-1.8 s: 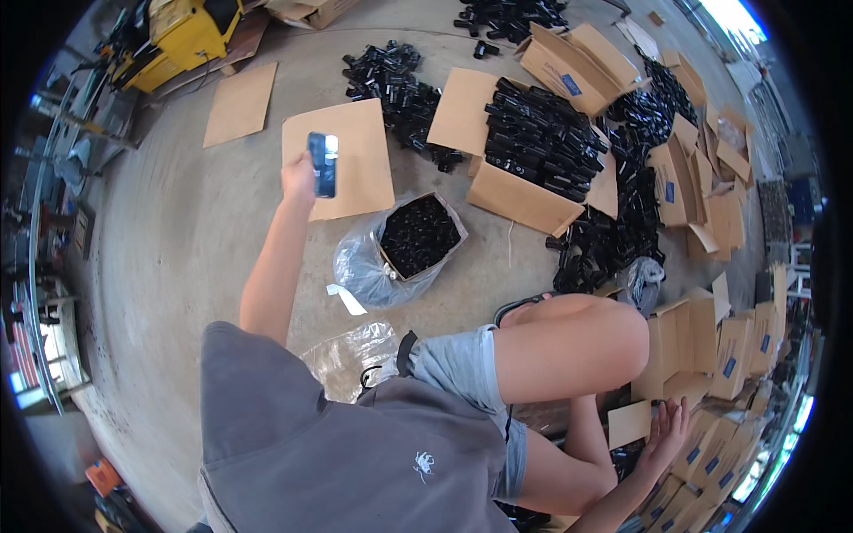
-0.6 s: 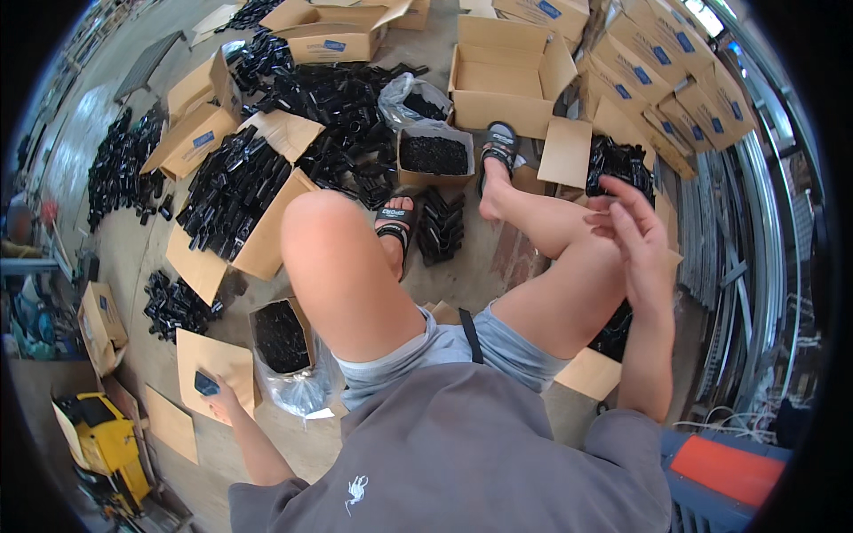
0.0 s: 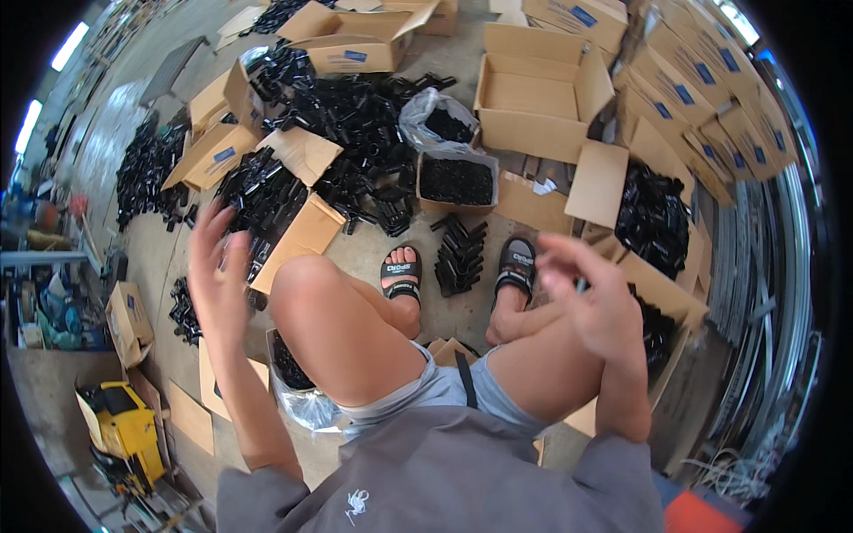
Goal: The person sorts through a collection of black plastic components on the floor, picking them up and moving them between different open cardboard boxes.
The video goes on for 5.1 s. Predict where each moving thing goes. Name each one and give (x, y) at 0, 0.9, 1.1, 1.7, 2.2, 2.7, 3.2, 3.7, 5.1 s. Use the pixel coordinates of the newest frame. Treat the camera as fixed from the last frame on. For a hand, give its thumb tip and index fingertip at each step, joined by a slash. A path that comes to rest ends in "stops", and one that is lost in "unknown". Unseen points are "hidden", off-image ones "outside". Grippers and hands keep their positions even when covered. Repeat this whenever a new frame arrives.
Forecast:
black angled pipe joint: hidden hidden (464, 281) (443, 261) (472, 215) (523, 207) (546, 206) (527, 101) (469, 74)
black pipe joint half shell: hidden hidden hidden hidden hidden (393, 196) (429, 179) hidden hidden
left hand: (245, 240)/(220, 215) (450, 293)/(454, 276) (459, 302)/(456, 282) (456, 270)/(438, 266) (478, 231)/(471, 224) (415, 207)/(401, 200) (431, 177)/(430, 183) (531, 118)/(526, 105) (460, 61)/(452, 50)
right hand: (550, 279)/(549, 239) (553, 240)/(547, 213) (550, 236)/(544, 211) (535, 195)/(534, 186) (502, 211)/(507, 194) (536, 217)/(531, 204) (562, 212)/(552, 199) (551, 109)/(529, 108) (494, 62)/(482, 64)

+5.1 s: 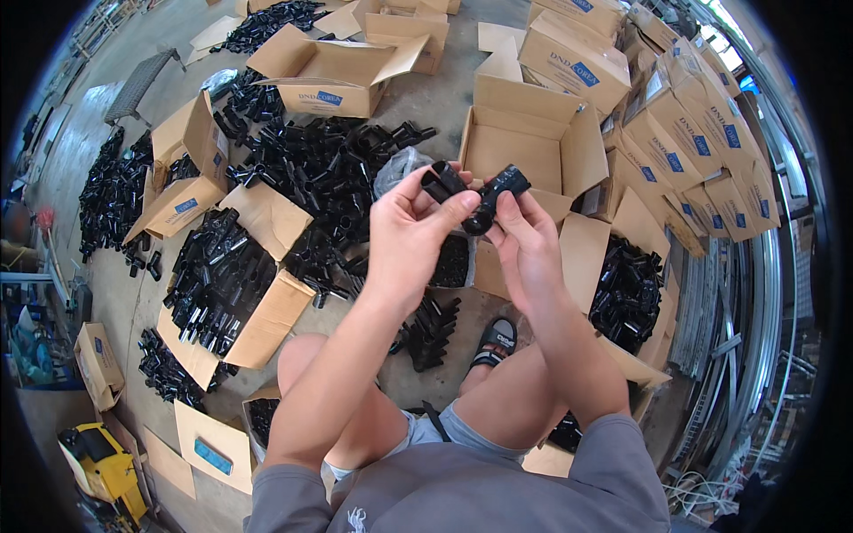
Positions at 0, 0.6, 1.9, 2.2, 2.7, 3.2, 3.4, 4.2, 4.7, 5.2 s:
black angled pipe joint: (476, 203) (448, 151) (476, 149) (496, 158) (509, 169) (516, 188) (494, 205) (468, 187) (415, 155) (414, 159)
left hand: (470, 194)/(458, 164) (445, 163)/(420, 133) (451, 149)/(466, 137) (467, 155)/(475, 139) (483, 164)/(485, 144) (517, 206)/(511, 161) (481, 177)/(498, 178) (453, 168)/(461, 165) (395, 144)/(394, 140) (398, 147)/(397, 142)
right hand: (508, 189)/(489, 178) (422, 198)/(426, 198) (528, 162)/(526, 151) (537, 165)/(535, 162) (543, 170)/(537, 168) (522, 180)/(508, 175) (500, 188)/(489, 179) (469, 176)/(462, 156) (430, 261)/(442, 245) (427, 239)/(438, 238)

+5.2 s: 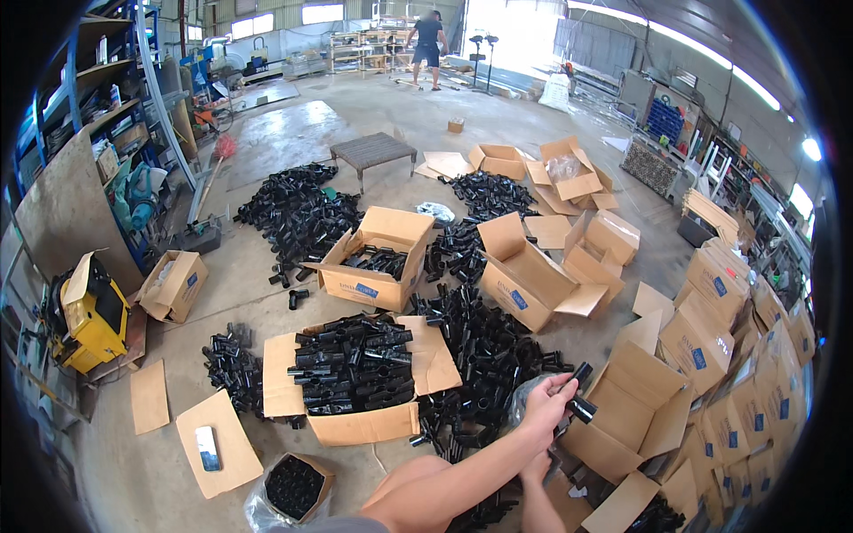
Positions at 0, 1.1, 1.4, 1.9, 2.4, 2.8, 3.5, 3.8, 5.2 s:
black angled pipe joint: (578, 394) (611, 418) (615, 421) (614, 415) (610, 414) (611, 415) (602, 421) (595, 434) (597, 393)
left hand: (576, 382)/(573, 378) (610, 419)/(611, 404) (616, 423)/(617, 407) (612, 422)/(614, 404) (607, 419)/(610, 401) (608, 422)/(611, 403) (606, 423)/(608, 404) (594, 440)/(603, 423) (583, 388)/(579, 386)
right hand: (527, 448)/(534, 451) (617, 430)/(618, 425) (620, 432)/(619, 430) (623, 426)/(622, 423) (610, 428)/(614, 422) (615, 426)/(618, 422) (604, 436)/(604, 428) (607, 441)/(602, 439) (523, 423)/(524, 423)

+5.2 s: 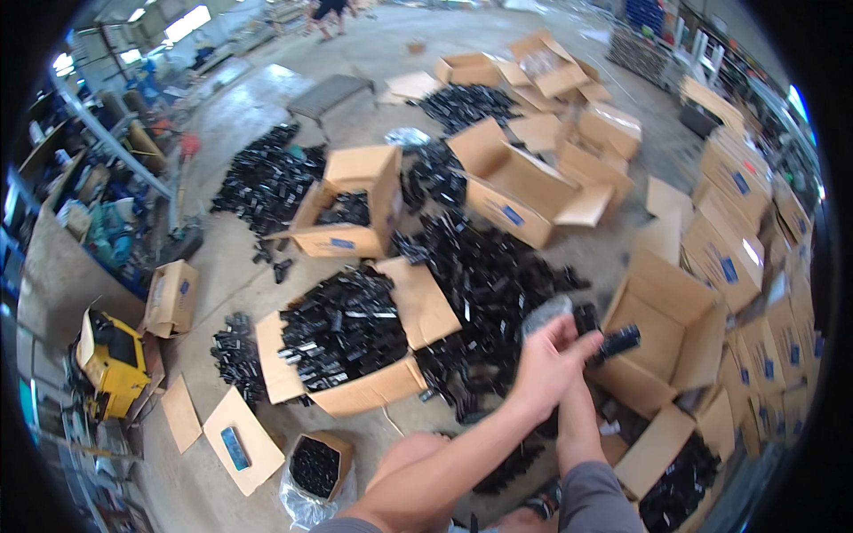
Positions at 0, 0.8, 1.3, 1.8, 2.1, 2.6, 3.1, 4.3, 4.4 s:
black angled pipe joint: (602, 341) (580, 321) (623, 354) (638, 371) (648, 370) (619, 381) (606, 348) (612, 357) (618, 384)
left hand: (583, 335)/(578, 332) (563, 315)/(565, 322) (604, 347)/(612, 345) (633, 372)/(631, 352) (632, 389)/(636, 353) (617, 375)/(619, 367) (590, 336)/(598, 344) (610, 362)/(600, 359) (609, 367)/(599, 362)
right hand: (536, 356)/(538, 354) (614, 346)/(616, 340) (646, 379)/(655, 372) (655, 385)/(656, 383) (657, 386)/(651, 378) (624, 381)/(617, 371) (598, 345)/(593, 346) (642, 363)/(639, 353) (646, 367)/(642, 358)

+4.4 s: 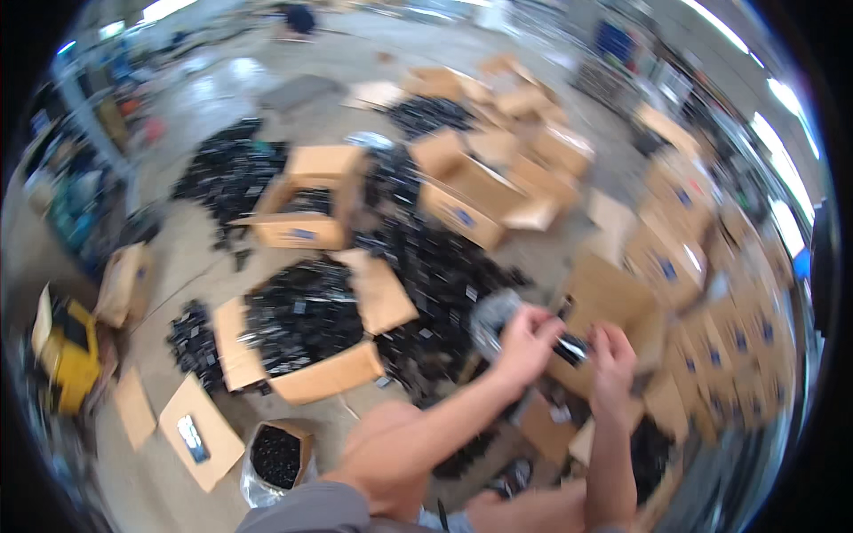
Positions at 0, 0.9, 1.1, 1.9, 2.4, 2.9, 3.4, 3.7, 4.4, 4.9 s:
left hand: (556, 319)/(547, 317) (573, 337)/(565, 328) (578, 337)/(570, 324) (573, 331)/(565, 317) stops
right hand: (590, 320)/(586, 314) (584, 343)/(585, 338) (587, 339)/(597, 334) (580, 338)/(587, 333) stops

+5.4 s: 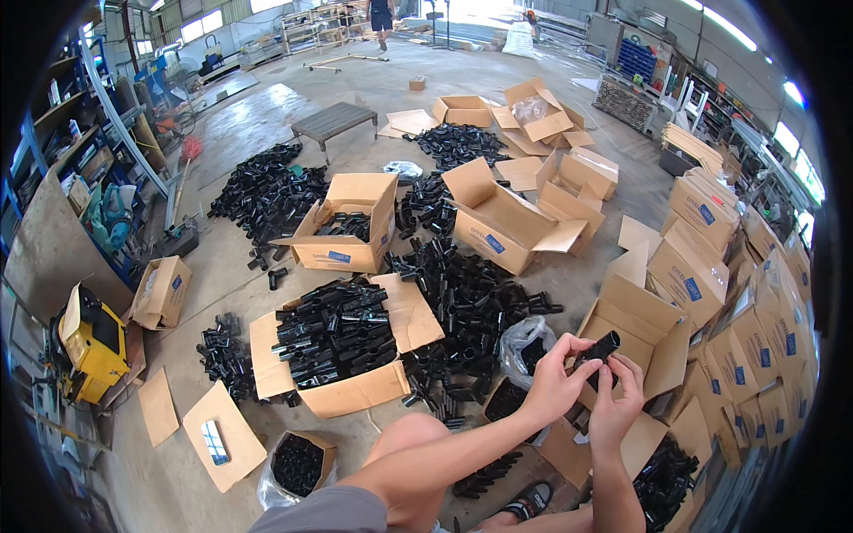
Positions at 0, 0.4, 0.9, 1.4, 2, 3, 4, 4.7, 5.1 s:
black angled pipe joint: (598, 354) (598, 356) (596, 356) (598, 355) (599, 356) (636, 442) hidden hidden hidden
left hand: (595, 363)/(591, 349) (596, 364)/(590, 350) (596, 363)/(591, 349) (596, 364)/(590, 350) (597, 363)/(594, 348) (613, 423)/(625, 391) (518, 408)/(505, 405) (429, 433)/(431, 428) (472, 411)/(471, 415)
right hand: (607, 370)/(611, 361) (608, 371)/(611, 362) (609, 368)/(609, 362) (608, 368)/(611, 364) (609, 368)/(612, 362) (640, 434)/(635, 428) (560, 458)/(556, 452) (482, 476)/(481, 475) (489, 460)/(493, 461)

